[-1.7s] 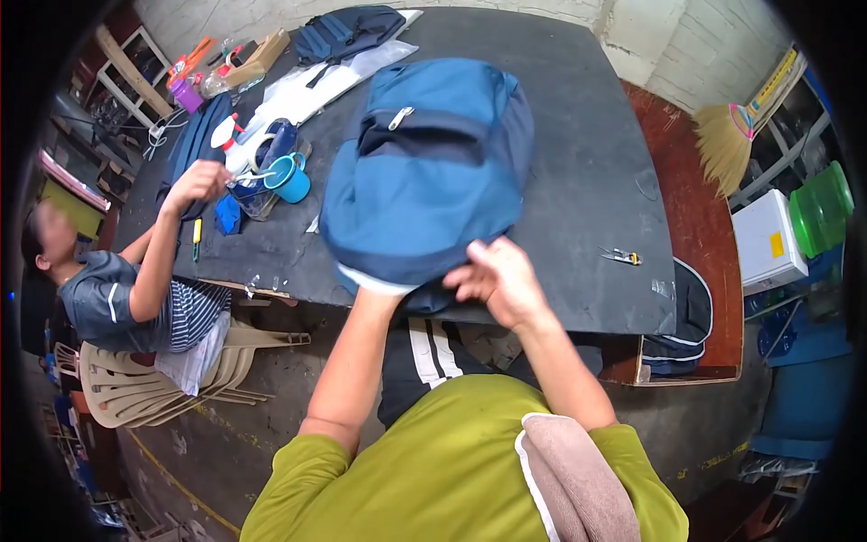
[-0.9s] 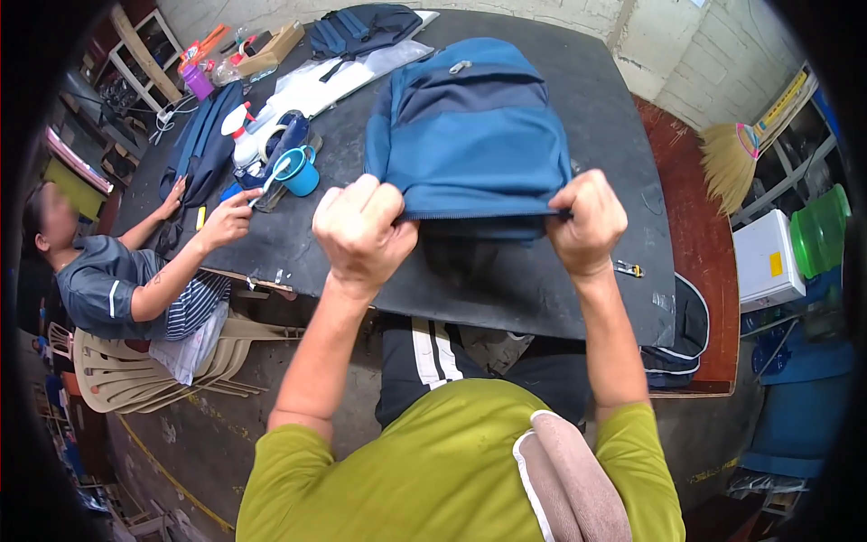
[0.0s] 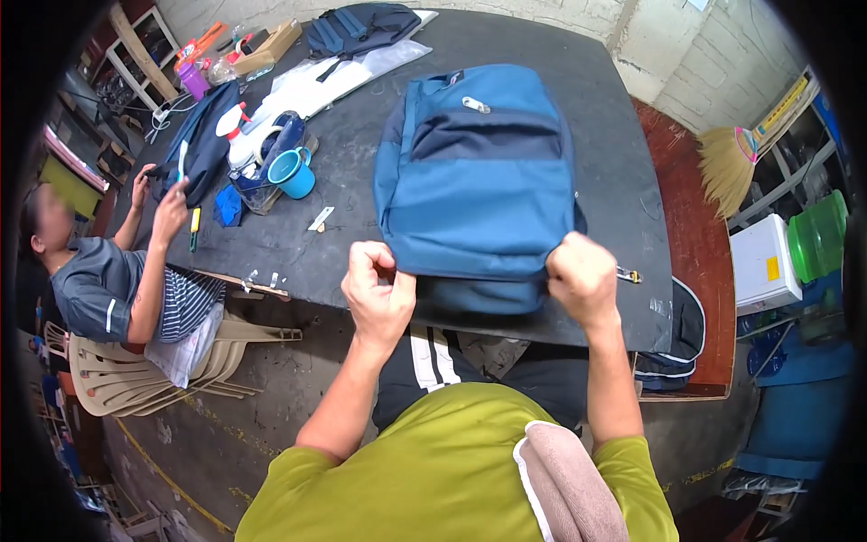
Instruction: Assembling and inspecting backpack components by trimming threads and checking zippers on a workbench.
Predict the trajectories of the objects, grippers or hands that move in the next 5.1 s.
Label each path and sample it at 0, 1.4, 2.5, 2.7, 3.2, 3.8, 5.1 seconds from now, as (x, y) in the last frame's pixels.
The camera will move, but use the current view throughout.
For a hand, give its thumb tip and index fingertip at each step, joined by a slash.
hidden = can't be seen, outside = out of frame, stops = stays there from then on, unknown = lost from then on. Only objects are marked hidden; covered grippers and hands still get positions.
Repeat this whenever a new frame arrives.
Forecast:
blue and navy backpack: (477, 187) (490, 197) (525, 179) (521, 178) (536, 218) (532, 200) (523, 199)
small thread snips: (627, 275) (627, 275) (675, 249) (685, 243) (604, 165) (603, 171) (569, 192)
left hand: (405, 253)/(384, 259) (376, 201)/(408, 186) (542, 72)/(551, 98) (528, 106)/(539, 114) (536, 182)/(539, 123) (516, 157)/(521, 140) (515, 182)/(512, 176)
right hand: (558, 264)/(563, 269) (599, 241)/(579, 231) (656, 278)/(660, 275) (675, 241)/(683, 219) (586, 152)/(588, 127) (580, 171)/(606, 152) (546, 189)/(572, 168)

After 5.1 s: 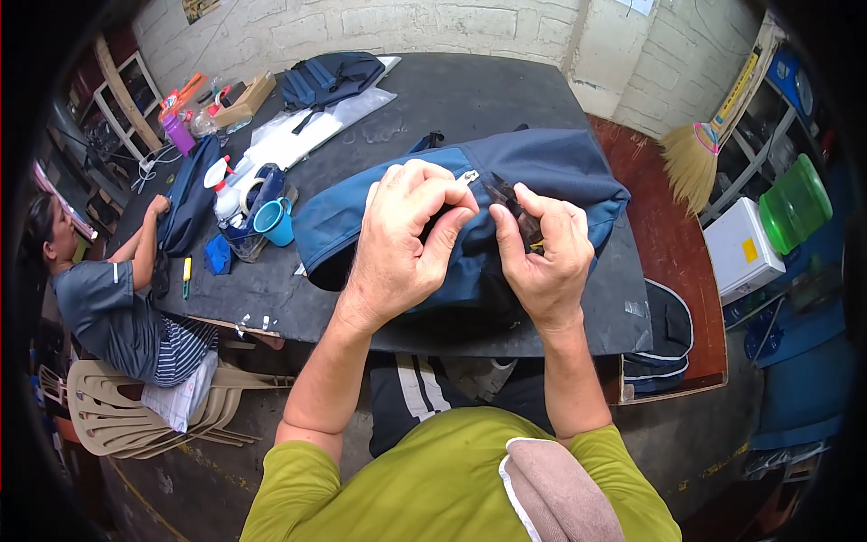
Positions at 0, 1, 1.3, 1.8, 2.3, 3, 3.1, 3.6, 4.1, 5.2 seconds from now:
small thread snips: (518, 213) (543, 211) (547, 200) (520, 221) (545, 217) (542, 215) (541, 215) (534, 216) (539, 205) (523, 211)
left hand: (463, 210)/(459, 205) (460, 200)/(459, 177) (468, 188)/(458, 177) (461, 191)/(460, 180) (464, 176)/(460, 171) (460, 194)/(442, 140) (460, 205)/(442, 143) (471, 193)/(455, 125) (485, 191)/(481, 129) (473, 176)/(473, 156)
right hand: (494, 213)/(513, 190) (526, 213)/(539, 191) (538, 215)/(550, 194) (497, 219)/(523, 196) (520, 217)/(548, 195) (515, 215)/(541, 191) (516, 214)/(542, 188) (517, 210)/(539, 189) (519, 202)/(541, 181) (501, 210)/(525, 187)

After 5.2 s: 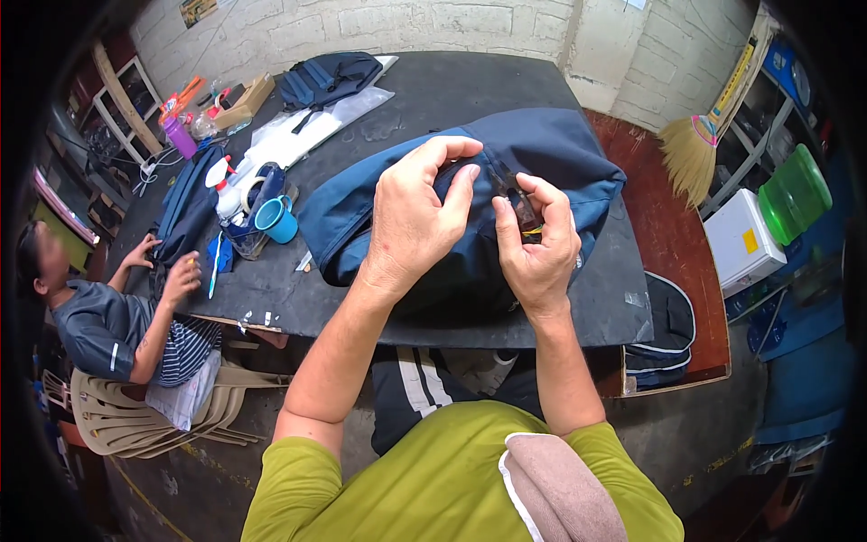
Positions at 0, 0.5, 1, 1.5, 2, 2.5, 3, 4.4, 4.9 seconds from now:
blue and navy backpack: (474, 210) (478, 213) (482, 213) (478, 207) (462, 207) (461, 189) (469, 207) (467, 223) (467, 223)
small thread snips: (519, 203) (522, 196) (522, 199) (524, 206) (616, 210) (623, 187) (582, 207) (581, 235) (602, 251)
left hand: (469, 170)/(469, 150) (474, 173)/(475, 152) (472, 196)/(468, 191) (454, 180)/(453, 176) (445, 276)/(435, 270) (456, 226)/(448, 185) (494, 187)/(497, 171) (542, 240)/(542, 223) (536, 229)/(538, 221)
right hand: (498, 203)/(520, 179) (496, 199)/(521, 177) (495, 199)/(521, 179) (501, 201)/(528, 182) (609, 204)/(610, 196) (602, 176)/(597, 179) (565, 198)/(556, 217) (564, 232)/(563, 231) (578, 241)/(582, 226)

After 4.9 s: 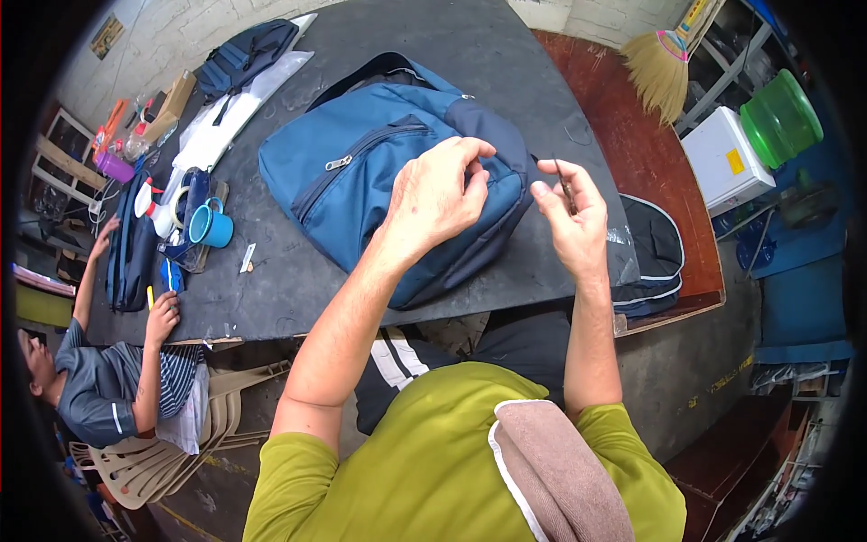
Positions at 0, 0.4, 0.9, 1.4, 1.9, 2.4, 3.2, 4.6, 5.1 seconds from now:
small thread snips: (566, 190) (527, 184) (558, 203) (516, 224) (520, 228) (535, 234) (531, 229) (511, 222) (512, 202)
left hand: (480, 174)/(481, 164) (478, 183)/(483, 174) (471, 187)/(469, 185) (471, 185)/(469, 186) (463, 182)/(464, 180) (477, 182)/(475, 179) (476, 188)/(473, 186) (449, 143)/(446, 135) (464, 212)/(465, 190)
right hand: (534, 181)/(538, 162) (505, 182)/(507, 175) (526, 193)/(542, 183) (497, 215)/(513, 210) (501, 218)/(517, 214) (514, 224)/(534, 217) (511, 223)/(529, 215) (475, 217)/(496, 211) (487, 193)/(492, 202)

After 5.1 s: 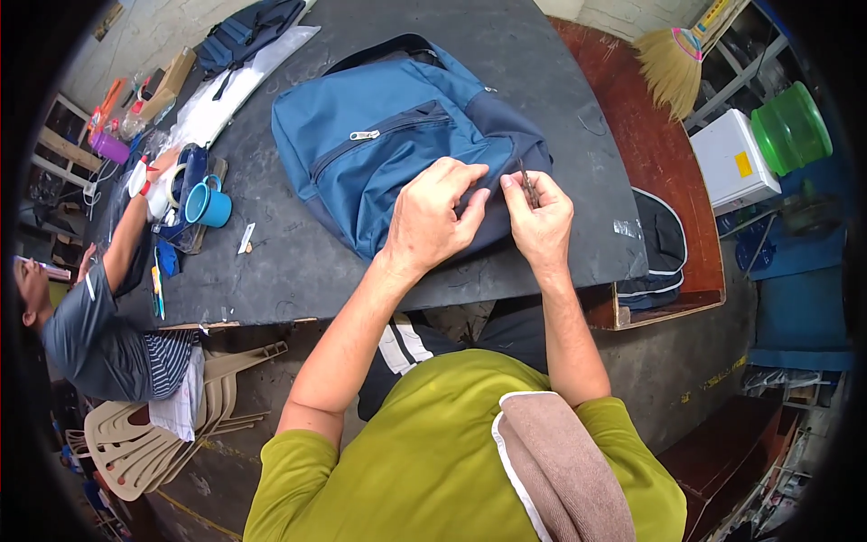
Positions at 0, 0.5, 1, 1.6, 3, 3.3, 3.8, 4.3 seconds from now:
small thread snips: (528, 188) (523, 184) (514, 203) (519, 198) (533, 209) (528, 213) (541, 219) (521, 221)
left hand: (480, 196)/(483, 173) (472, 180)/(470, 181) (457, 186)/(460, 186) (456, 184)/(459, 169) (466, 198)/(470, 170) (470, 183)/(465, 185) (474, 181)/(471, 176) (465, 190)/(461, 172)
right hand: (503, 177)/(507, 187) (502, 175)/(506, 177) (491, 204)/(508, 185) (484, 190)/(496, 190) (504, 201)/(513, 189) (510, 206)/(528, 187) (521, 212)/(538, 194) (501, 217)/(519, 199)

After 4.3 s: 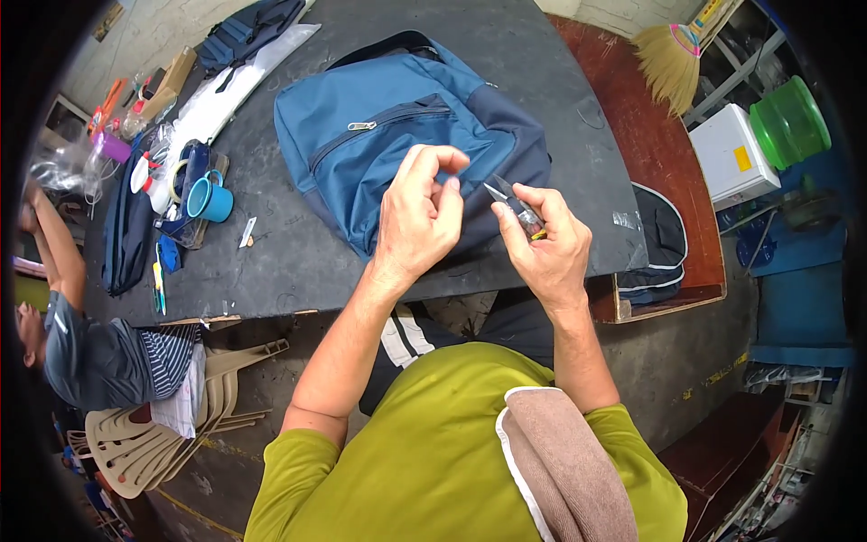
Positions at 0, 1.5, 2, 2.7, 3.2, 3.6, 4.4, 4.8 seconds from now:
small thread snips: (520, 210) (503, 222) (508, 214) (509, 206) (523, 207) (519, 198) (523, 203) (518, 207)
left hand: (463, 180)/(459, 163) (456, 188)/(455, 195) (458, 187)/(455, 194) (456, 203)/(458, 173) (475, 213)/(474, 193) (473, 196)/(470, 198) (452, 186)/(453, 193) (477, 204)/(474, 208)
right hand: (500, 207)/(518, 188) (488, 217)/(499, 191) (498, 209)/(508, 189) (475, 209)/(489, 213) (490, 205)/(491, 208) (496, 195)/(498, 216) (500, 201)/(500, 214) (498, 204)/(497, 215)

